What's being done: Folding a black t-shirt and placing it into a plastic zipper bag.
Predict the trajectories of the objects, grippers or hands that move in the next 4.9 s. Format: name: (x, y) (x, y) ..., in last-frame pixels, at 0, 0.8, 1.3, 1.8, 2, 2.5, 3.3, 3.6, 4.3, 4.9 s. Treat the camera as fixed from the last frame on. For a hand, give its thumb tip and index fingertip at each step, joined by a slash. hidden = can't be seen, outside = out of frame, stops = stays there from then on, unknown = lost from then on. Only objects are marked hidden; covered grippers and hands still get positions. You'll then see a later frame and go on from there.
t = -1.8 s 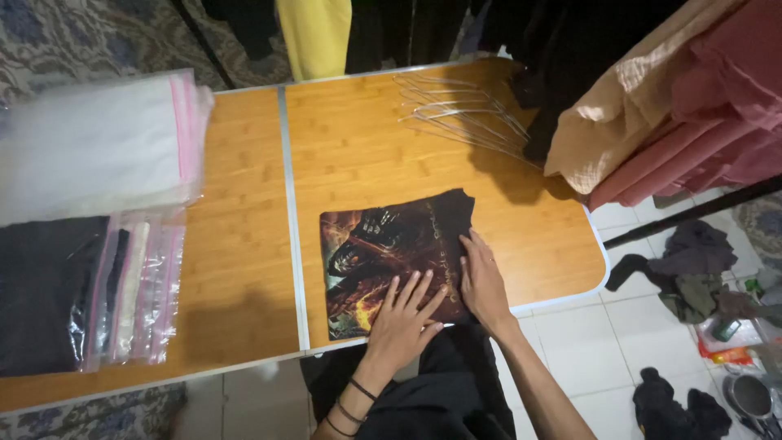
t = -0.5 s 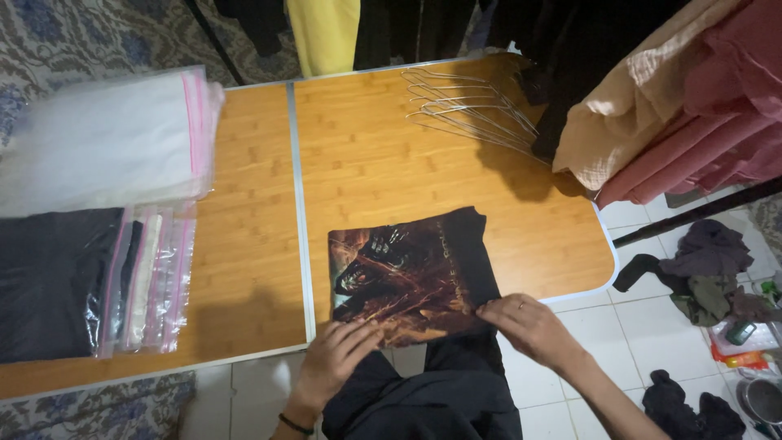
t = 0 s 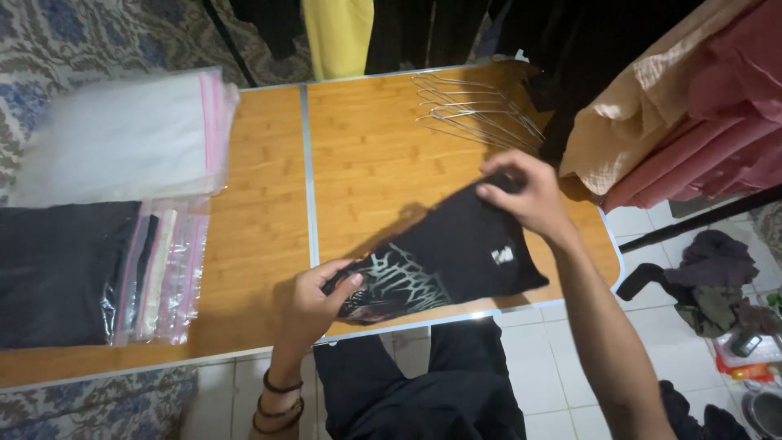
black graphic t-shirt: (440, 257) (387, 239) (388, 238) (399, 260) (403, 260) (400, 266) (399, 251) stops
left hand: (359, 278)/(360, 268) (314, 248)/(318, 247) (318, 252)/(325, 249) (344, 294)/(346, 289) (346, 294)/(344, 310) (358, 212)/(339, 210) (342, 196)/(333, 194) (340, 195)/(330, 191) (359, 221)/(331, 205) (396, 243)/(375, 216)
right hand: (483, 192)/(489, 174) (436, 271)/(449, 278) (393, 279)/(413, 246) (431, 275)/(449, 258) (444, 266)/(471, 266) (450, 201)/(458, 197) (448, 189)/(452, 182) (442, 182)/(443, 173) (422, 216)/(440, 190) (405, 242)/(415, 210)

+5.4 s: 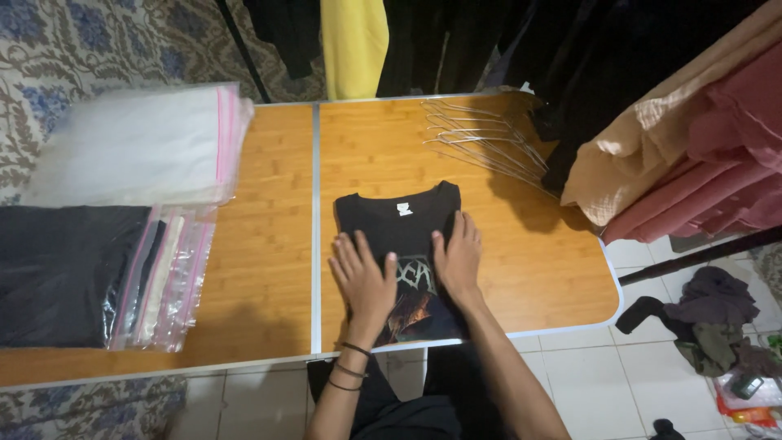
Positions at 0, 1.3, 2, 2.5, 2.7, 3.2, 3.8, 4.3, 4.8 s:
left hand: (393, 255)/(361, 231) (382, 222)/(353, 204) (403, 283)/(376, 258) (387, 296)/(357, 271) (382, 307)/(352, 280) (408, 301)/(396, 274) (323, 233)/(320, 221) (245, 191)/(219, 167) (249, 207)/(250, 196)
right hand: (437, 232)/(460, 212) (436, 212)/(455, 194) (421, 293)/(439, 261) (430, 305)/(443, 276) (436, 314)/(450, 281) (414, 302)/(416, 274) (400, 269)/(407, 245) stops

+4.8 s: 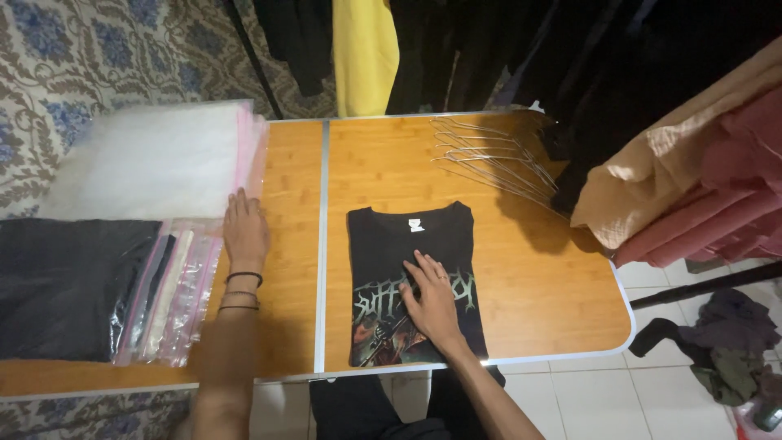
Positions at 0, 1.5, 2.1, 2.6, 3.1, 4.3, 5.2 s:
black graphic t-shirt: (415, 285) (482, 288) (490, 291) stops
clear plastic zipper bag: (159, 159) (307, 239) (341, 270) (324, 284) (320, 295) (320, 296) (321, 304)
left hand: (257, 219)/(259, 208) (336, 296)/(334, 292) (385, 327)/(383, 322) (389, 343)/(383, 337) (393, 343)/(372, 343) (373, 333)/(368, 333) (324, 331)/(323, 342)
right hand: (403, 284)/(407, 262) (468, 289)/(477, 264) (400, 312)/(401, 298) (397, 322)/(391, 313) (402, 324)/(391, 320) (410, 320)/(407, 316) (417, 327)/(413, 317)

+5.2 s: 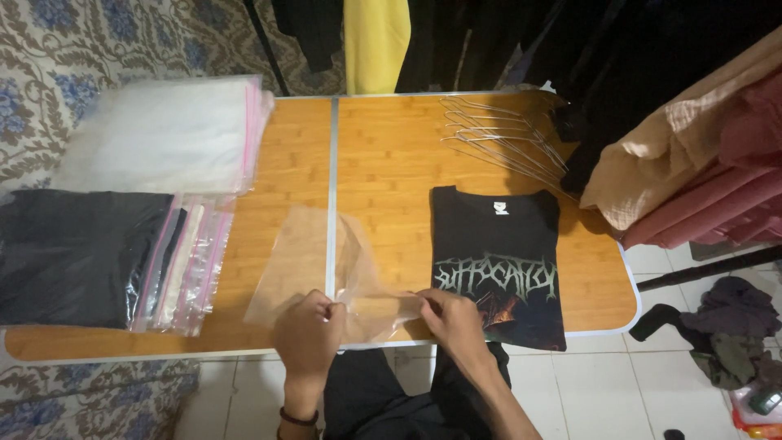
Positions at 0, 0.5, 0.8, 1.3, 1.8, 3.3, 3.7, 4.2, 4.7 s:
clear plastic zipper bag: (328, 279) (323, 319) (331, 313) (342, 290) (342, 260) (359, 225) stops
left hand: (331, 304)/(330, 314) (386, 323)/(381, 308) (387, 292)/(388, 287) (360, 277)/(362, 271) (356, 265)/(354, 256) (375, 304)/(382, 273) (442, 320)/(442, 299) (437, 259)/(428, 241) (425, 232)/(445, 226)
right hand: (422, 303)/(418, 293) (401, 294)/(398, 292) (412, 284)/(408, 280) (432, 275)/(426, 273) (419, 277)/(417, 260) (530, 269)/(566, 253) (532, 246)/(540, 248) (536, 225)/(528, 226) (533, 292)/(545, 239)

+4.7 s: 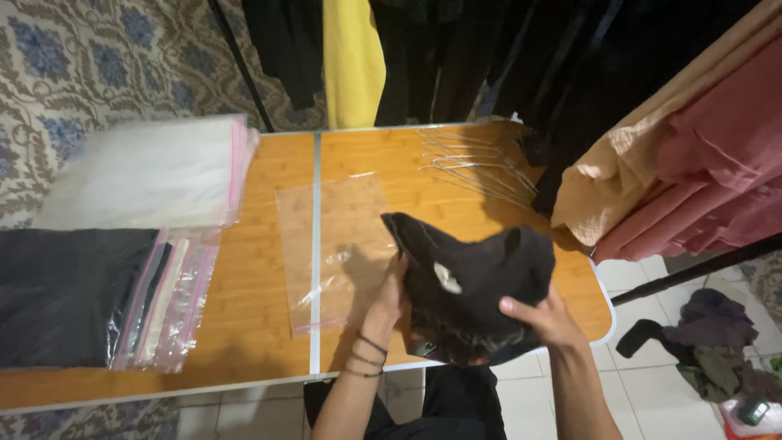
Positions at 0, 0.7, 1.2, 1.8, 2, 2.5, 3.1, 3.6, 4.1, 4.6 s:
black graphic t-shirt: (470, 291) (454, 361) (427, 361) (446, 317) (469, 288) (449, 291) (525, 296) (463, 356) (438, 362) (436, 363)
clear plastic zipper bag: (337, 252) (337, 252) (337, 252) (337, 252) (337, 252) (337, 252) (338, 243) (345, 252) (364, 248) (391, 231)
left hand: (404, 253)/(424, 246) (401, 299)/(429, 314) (393, 302)/(396, 260) (363, 331)/(381, 281) (437, 403)/(404, 345) (402, 366)/(393, 362) (347, 318)/(344, 288) (351, 296)/(356, 287) (380, 299)/(378, 278) (392, 294)/(390, 279)
right hand: (505, 304)/(514, 254) (470, 323)/(454, 336) (427, 303)/(407, 275) (483, 277)/(467, 266) (516, 242)/(494, 230) (504, 236)/(501, 220) (583, 250)/(560, 229) (478, 298)/(455, 299) (445, 302)/(431, 300) (437, 307)/(427, 304)

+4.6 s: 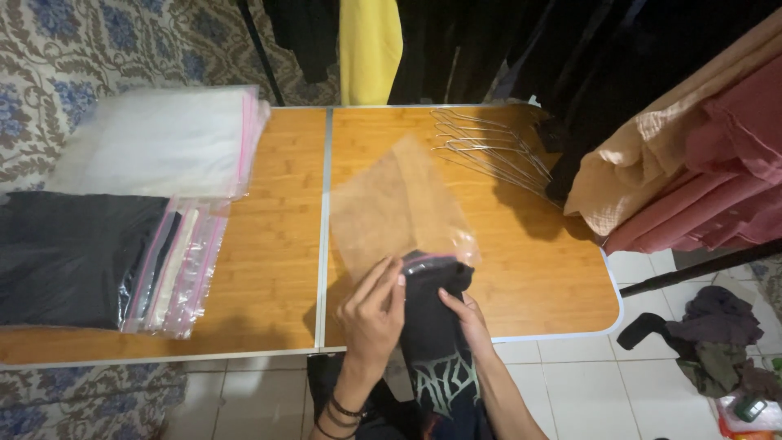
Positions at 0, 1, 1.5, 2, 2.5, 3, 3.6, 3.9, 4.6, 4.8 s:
black graphic t-shirt: (440, 348) (465, 320) (467, 281) (462, 273) (460, 251) (454, 232) (432, 250) (417, 259) (438, 266) (438, 267)
clear plastic zipper bag: (401, 214) (453, 231) (462, 230) (473, 202) (474, 239) (466, 222) (436, 241) (418, 255) (439, 259) (440, 261)
left hand: (398, 278)/(397, 263) (451, 357)/(457, 340) (422, 357)/(428, 341) (402, 313)/(390, 259) (459, 355)/(445, 294) (434, 350)/(444, 348) (443, 328)/(413, 297) (419, 318)/(404, 296) (418, 325)/(422, 311) (426, 331)/(426, 314)
right hand: (443, 293)/(432, 289) (490, 274)/(463, 268) (506, 267)/(486, 246) (507, 261)/(500, 235) (498, 247)/(496, 224) (478, 201)/(480, 182) (433, 196)/(454, 168) (418, 220)/(423, 194) (441, 245)/(443, 211) (438, 252)/(428, 230)

